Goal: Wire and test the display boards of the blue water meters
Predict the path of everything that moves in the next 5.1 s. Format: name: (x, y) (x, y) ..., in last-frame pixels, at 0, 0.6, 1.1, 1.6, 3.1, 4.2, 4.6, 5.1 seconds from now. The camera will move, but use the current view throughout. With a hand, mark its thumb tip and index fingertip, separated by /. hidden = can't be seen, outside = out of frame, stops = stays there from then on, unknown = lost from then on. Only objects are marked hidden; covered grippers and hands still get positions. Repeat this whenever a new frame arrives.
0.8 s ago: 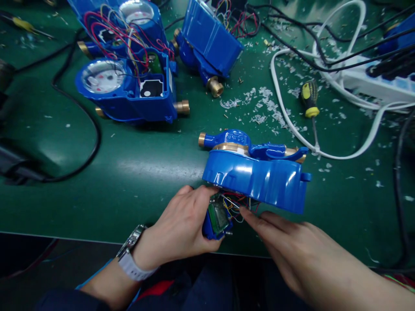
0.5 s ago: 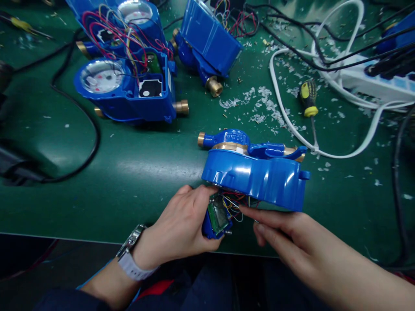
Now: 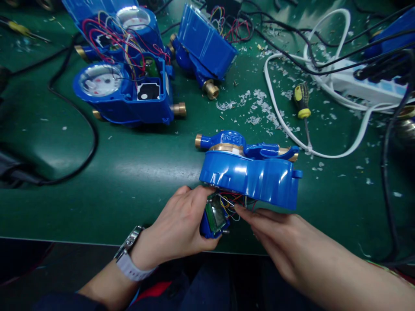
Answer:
green LCD display board in blue holder: (215, 216) (214, 215) (210, 218) (215, 234) (240, 245) (259, 250) (257, 246) (258, 240)
long screwdriver with dark green handle: (255, 218) (253, 219) (253, 215) (266, 222) (294, 211) (289, 221) (343, 207) (329, 180)
left hand: (215, 227)/(218, 194) (215, 227)/(218, 194) (210, 235)/(214, 193) (209, 253)/(220, 201) (238, 278)/(256, 212) (249, 264)/(275, 216) (254, 271)/(269, 211) (263, 287)/(258, 196)
right hand: (260, 227)/(228, 209) (258, 230)/(231, 210) (256, 224)/(232, 206) (289, 237)/(251, 222) (312, 235)/(274, 224) (287, 228)/(270, 235) (340, 207)/(334, 223) (350, 182)/(355, 168)

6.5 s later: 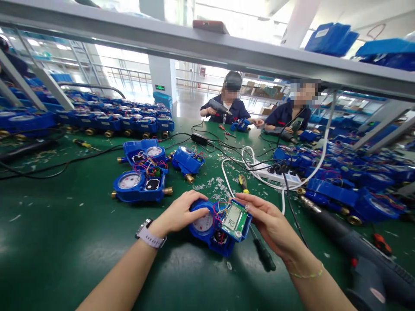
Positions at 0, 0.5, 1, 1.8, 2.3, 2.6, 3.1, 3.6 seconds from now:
blue water meter with brass fittings: (211, 225) (204, 201) (206, 207) (208, 207) (207, 207) (208, 206) (208, 206) (211, 206)
green LCD display board in blue holder: (235, 219) (226, 193) stops
left hand: (208, 209)/(209, 201) (195, 190)/(199, 192) (196, 195)/(202, 195) (197, 198)/(201, 196) (196, 198)/(200, 196) (197, 200)/(200, 196) (199, 202)/(202, 197) (200, 204)/(202, 196)
right hand: (244, 205)/(236, 196) (230, 181)/(224, 179) (224, 179)/(219, 184) (225, 175)/(221, 177) (224, 203)/(232, 187) (232, 196)/(226, 183) (236, 201)/(227, 186) (232, 201)/(226, 187)

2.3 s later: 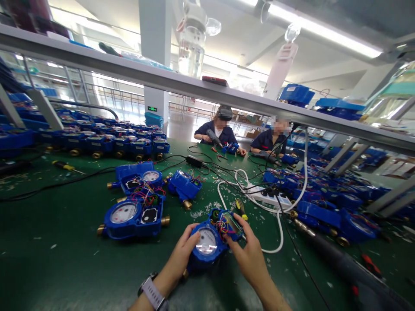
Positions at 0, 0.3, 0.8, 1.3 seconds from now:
right hand: (229, 234)/(234, 215) (236, 225)/(229, 211) (240, 231)/(230, 214) (235, 230)/(229, 215)

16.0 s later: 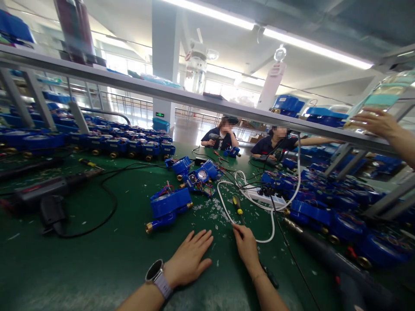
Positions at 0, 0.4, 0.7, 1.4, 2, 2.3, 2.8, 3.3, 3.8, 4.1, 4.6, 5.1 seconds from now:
left hand: (210, 261)/(217, 238) (209, 253)/(216, 235) (214, 253)/(220, 238) (202, 235)/(197, 218) (204, 230)/(197, 212) (207, 235)/(204, 218) (207, 227)/(204, 211) (208, 230)/(201, 215) (223, 231)/(223, 218) (227, 224)/(227, 214) (223, 219)/(226, 214) (223, 220)/(220, 219)
right hand: (231, 226)/(232, 225) (227, 218)/(228, 222) (228, 217)/(230, 222) (219, 234)/(220, 234) (219, 224)/(219, 231) (216, 234)/(217, 234) (219, 228)/(220, 233) (217, 235)/(216, 236) (232, 214)/(229, 218) (235, 214)/(231, 216) stops

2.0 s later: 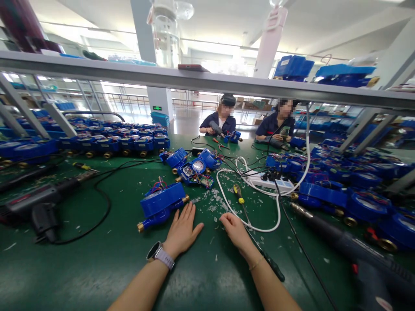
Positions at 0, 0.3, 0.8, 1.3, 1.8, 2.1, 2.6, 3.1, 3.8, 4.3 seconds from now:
left hand: (201, 224)/(194, 206) (205, 229)/(201, 211) (205, 221)/(201, 204) (205, 224)/(199, 208) (222, 223)/(222, 210) (226, 215)/(227, 205) (222, 210)/(226, 205) (223, 211)/(219, 211) (204, 211)/(207, 208) (206, 207)/(202, 209)
right hand: (217, 217)/(219, 223) (215, 227)/(217, 227) (218, 221)/(219, 226) (216, 228)/(215, 229) (232, 204)/(229, 209) (235, 204)/(231, 207) (234, 205)/(232, 205) (235, 207)/(233, 205) (228, 213)/(227, 210) (231, 212)/(230, 210)

